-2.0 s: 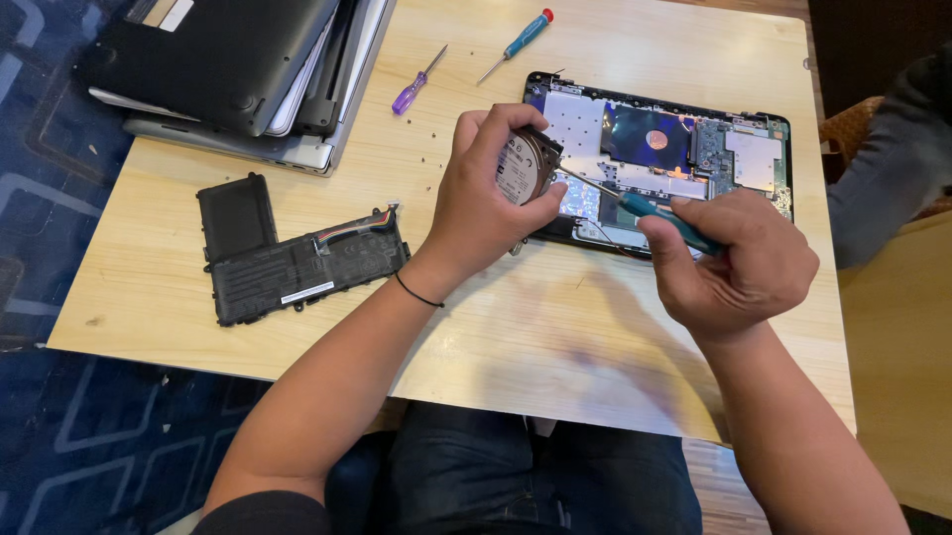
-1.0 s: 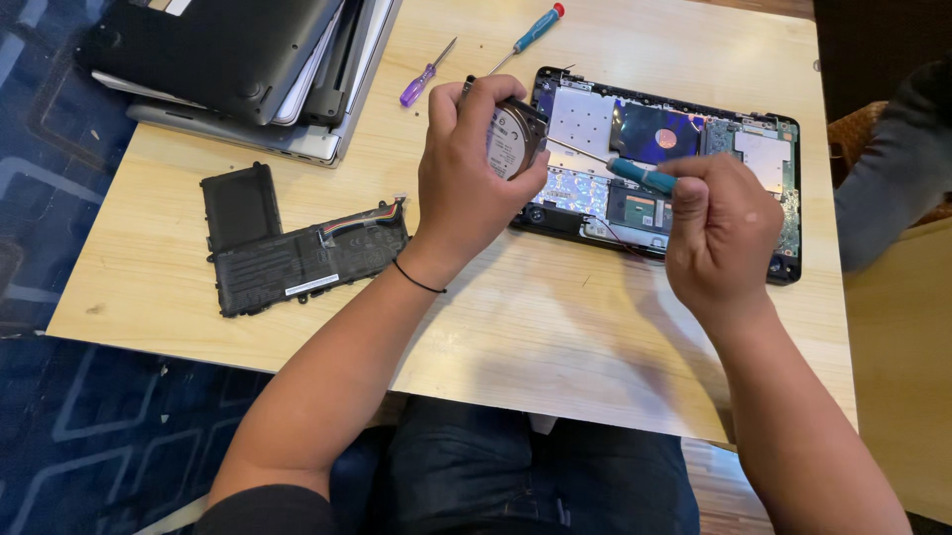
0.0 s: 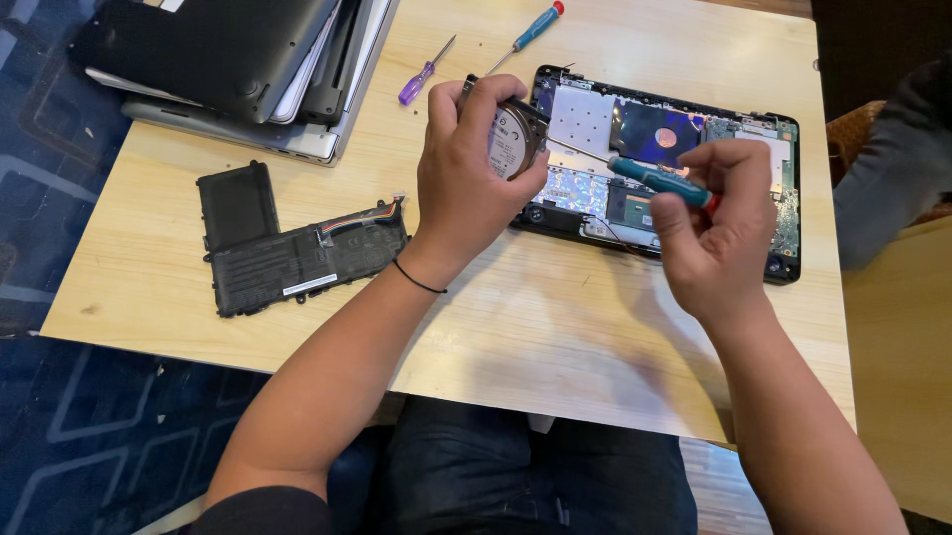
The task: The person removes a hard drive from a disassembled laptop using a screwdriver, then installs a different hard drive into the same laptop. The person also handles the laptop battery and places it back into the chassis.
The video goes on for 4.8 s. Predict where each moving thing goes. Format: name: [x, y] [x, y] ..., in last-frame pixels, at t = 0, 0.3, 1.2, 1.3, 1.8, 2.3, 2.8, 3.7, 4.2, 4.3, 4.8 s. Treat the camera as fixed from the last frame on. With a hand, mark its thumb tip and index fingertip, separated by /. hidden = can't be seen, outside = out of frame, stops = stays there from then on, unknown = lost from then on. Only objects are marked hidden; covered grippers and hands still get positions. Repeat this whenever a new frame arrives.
laptop hard drive with metal brackets: [512, 138] [511, 137] [513, 141] [513, 142] [523, 149] [521, 143] [519, 141] [603, 213] [615, 186] stops
large teal screwdriver with red cap: [631, 169] [630, 166] [626, 176] [624, 176] [629, 191] [618, 193] [619, 195] [727, 180] [733, 186] [734, 188] [733, 170]
left hand: [540, 161]/[520, 97] [539, 159]/[520, 96] [539, 163]/[524, 102] [539, 164]/[522, 99] [546, 172]/[538, 111] [542, 163]/[533, 104] [543, 165]/[538, 102] [563, 178]/[630, 176] [580, 202]/[601, 180] [581, 198]/[601, 178] [561, 181]/[604, 173]
right hand: [663, 191]/[691, 165] [658, 176]/[682, 185] [647, 190]/[664, 190] [636, 195]/[656, 184] [637, 203]/[657, 210] [633, 198]/[631, 231] [638, 188]/[609, 216] [652, 187]/[657, 181] [665, 178]/[670, 173] [661, 184]/[669, 174] [704, 163]/[649, 156]

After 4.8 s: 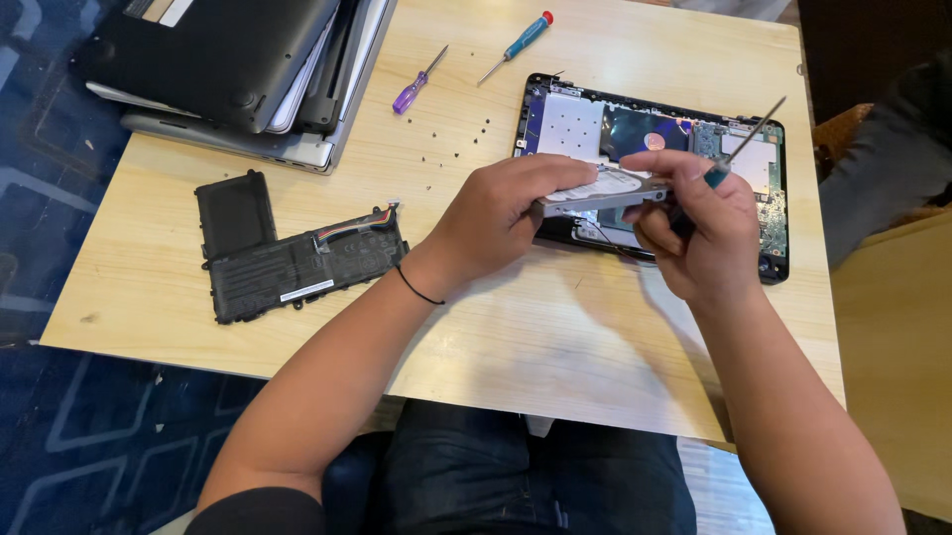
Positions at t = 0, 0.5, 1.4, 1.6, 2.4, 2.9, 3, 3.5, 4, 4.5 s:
laptop hard drive with metal brackets: [601, 192] [599, 170] [563, 303] [557, 305] stops
large teal screwdriver with red cap: [717, 174] [728, 164] [727, 151] [713, 157] [659, 159] [640, 157] [629, 161] [616, 184] stops
tiny black screw: hidden hidden hidden hidden hidden [487, 122] [494, 126] [533, 156] [538, 167] [542, 168]
left hand: [551, 187]/[592, 178] [482, 187]/[565, 110] [541, 280]/[562, 254] [535, 282]/[551, 262] [471, 139]/[474, 137] [479, 136]/[480, 138] [498, 141]/[502, 138] [531, 154]/[529, 148] [539, 167]/[538, 161] [543, 164]/[540, 166]
right hand: [689, 167]/[637, 162] [663, 173]/[654, 137] [680, 154]/[671, 144] [667, 162]/[655, 153] [635, 176]/[629, 158] [638, 178]/[622, 144] [637, 179]/[622, 142] [628, 188]/[626, 179] stops

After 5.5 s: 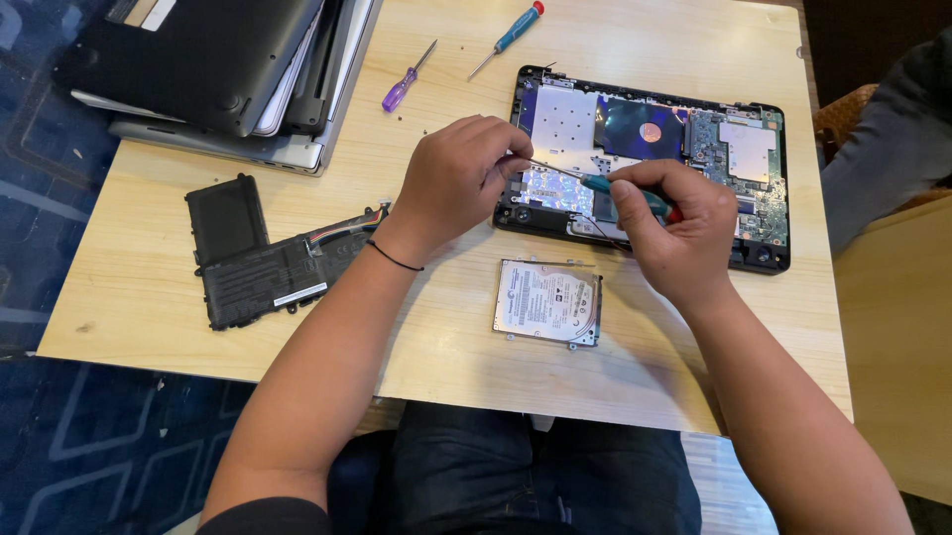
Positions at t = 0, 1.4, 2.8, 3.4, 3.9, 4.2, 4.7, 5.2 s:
laptop hard drive with metal brackets: [547, 302] [547, 302] [547, 302] [555, 307] [555, 303] [565, 279] [567, 241] [486, 188]
large teal screwdriver with red cap: [599, 184] [606, 180] [608, 178] [646, 148] [682, 124] [699, 118] [707, 106] [681, 138]
tiny black screw: [528, 159] [534, 158] [529, 157] [569, 118] [592, 100] [605, 89] [627, 72] [580, 123]
left hand: [527, 156]/[524, 158] [533, 161]/[535, 151] [525, 162]/[529, 151] [516, 363]/[549, 266] [492, 333]/[526, 290] [518, 293]/[531, 282] [545, 232]/[548, 223] [493, 146]/[486, 131]
right hand: [618, 180]/[612, 181] [625, 177]/[619, 172] [626, 174]/[621, 171] [670, 141]/[683, 142] [701, 119]/[720, 126] [723, 108]/[740, 121] [715, 120]/[739, 111] [720, 136]/[733, 134]

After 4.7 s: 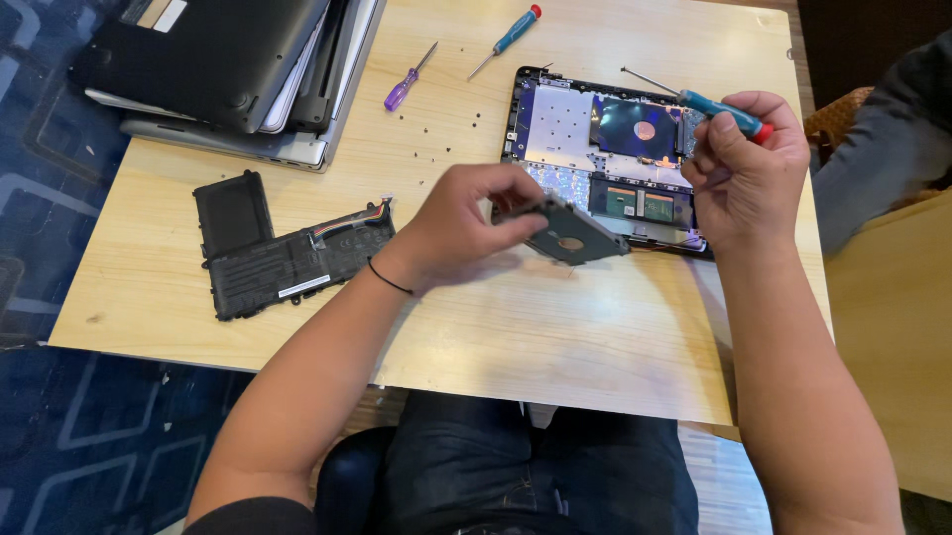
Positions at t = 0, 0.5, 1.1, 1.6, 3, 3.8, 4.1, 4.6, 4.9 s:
laptop hard drive with metal brackets: [565, 232] [488, 183] [495, 195] [499, 201] [491, 196] [485, 190] stops
large teal screwdriver with red cap: [701, 103] [675, 132] [663, 152] [650, 161] [633, 164] [626, 162] stops
tiny black screw: [623, 70] [578, 118] [564, 143] [550, 150] hidden hidden hidden hidden hidden
left hand: [544, 224]/[547, 214] [494, 142]/[488, 128] [510, 156]/[509, 135] [517, 163]/[515, 141] [512, 159]/[505, 131] [502, 150]/[494, 120] stops
right hand: [708, 116]/[731, 107] [711, 128]/[725, 128] [700, 151]/[725, 147] [683, 161]/[707, 158] [664, 157]/[671, 163] [638, 177]/[675, 156] [649, 167]/[661, 181] [646, 176]/[666, 159] [646, 170]/[669, 150]

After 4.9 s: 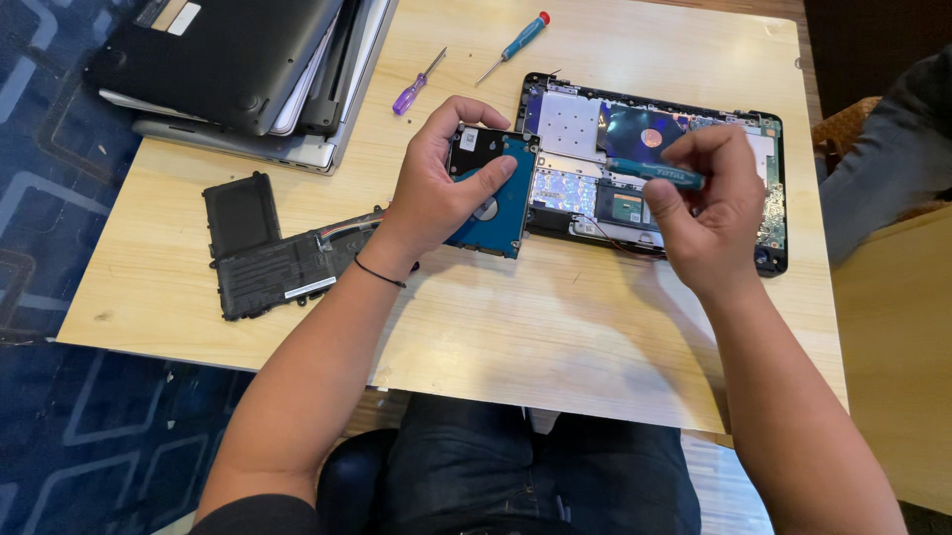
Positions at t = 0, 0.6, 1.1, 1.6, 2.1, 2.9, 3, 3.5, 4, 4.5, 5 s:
large teal screwdriver with red cap: [629, 166] [626, 166] [627, 169] [627, 165] [628, 167] [640, 171] [634, 172] [630, 169] [638, 170] [637, 176] [638, 183]
left hand: [509, 155]/[500, 129] [506, 154]/[497, 128] [508, 157]/[502, 130] [506, 152]/[496, 123] [506, 155]/[495, 131] [514, 168]/[508, 140] [513, 164]/[504, 137] [507, 160]/[500, 131] [512, 169]/[506, 141] [516, 170]/[508, 141] [519, 174]/[511, 146]
right hand: [652, 178]/[675, 158] [649, 173]/[660, 169] [658, 164]/[664, 186] [659, 167]/[658, 175] [672, 165]/[663, 174] [662, 175]/[685, 170] [670, 169]/[674, 190] [658, 170]/[667, 170] [650, 178]/[678, 164] [645, 186]/[692, 157] [657, 178]/[663, 183]

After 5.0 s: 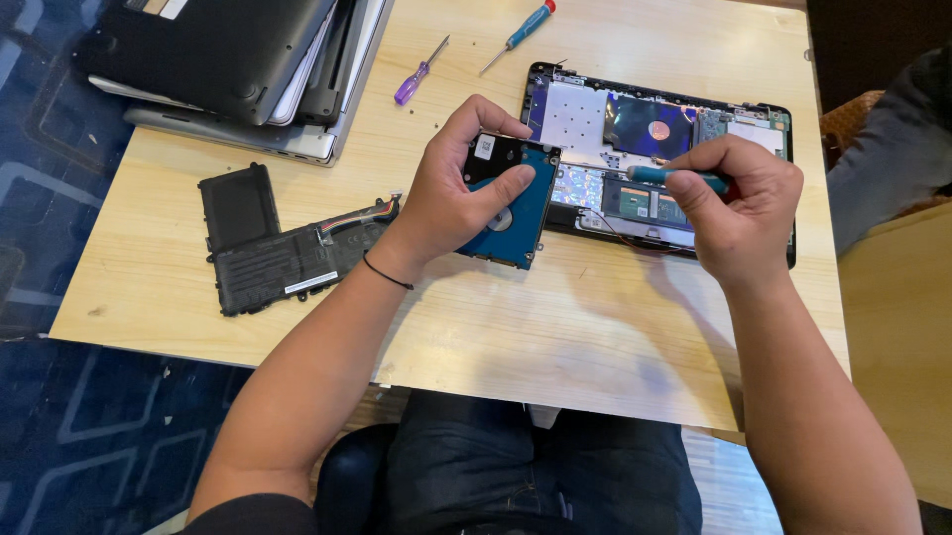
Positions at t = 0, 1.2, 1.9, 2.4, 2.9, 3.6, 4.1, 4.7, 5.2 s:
laptop hard drive with metal brackets: [506, 201] [393, 86] [408, 48] [322, 44] [454, 66] [541, 145] [537, 157] [548, 170] [560, 176]
large teal screwdriver with red cap: [649, 175] [706, 97] [550, 151] [495, 112] [527, 98] [645, 109] [673, 104] [659, 117] [669, 130]
left hand: [528, 166]/[520, 136] [375, 69]/[343, 55] [362, 105]/[369, 15] [339, 39]/[331, 2] [446, 92]/[442, 41] [532, 161]/[518, 134] [531, 160]/[548, 120] [536, 172]/[554, 133] [543, 178]/[563, 158]
right hand: [668, 171]/[673, 175] [705, 121]/[693, 135] [543, 156]/[529, 156] [499, 124]/[488, 118] [538, 116]/[518, 109] [610, 103]/[608, 119] [624, 91]/[621, 108] [589, 117]/[593, 120] [587, 127]/[592, 126]

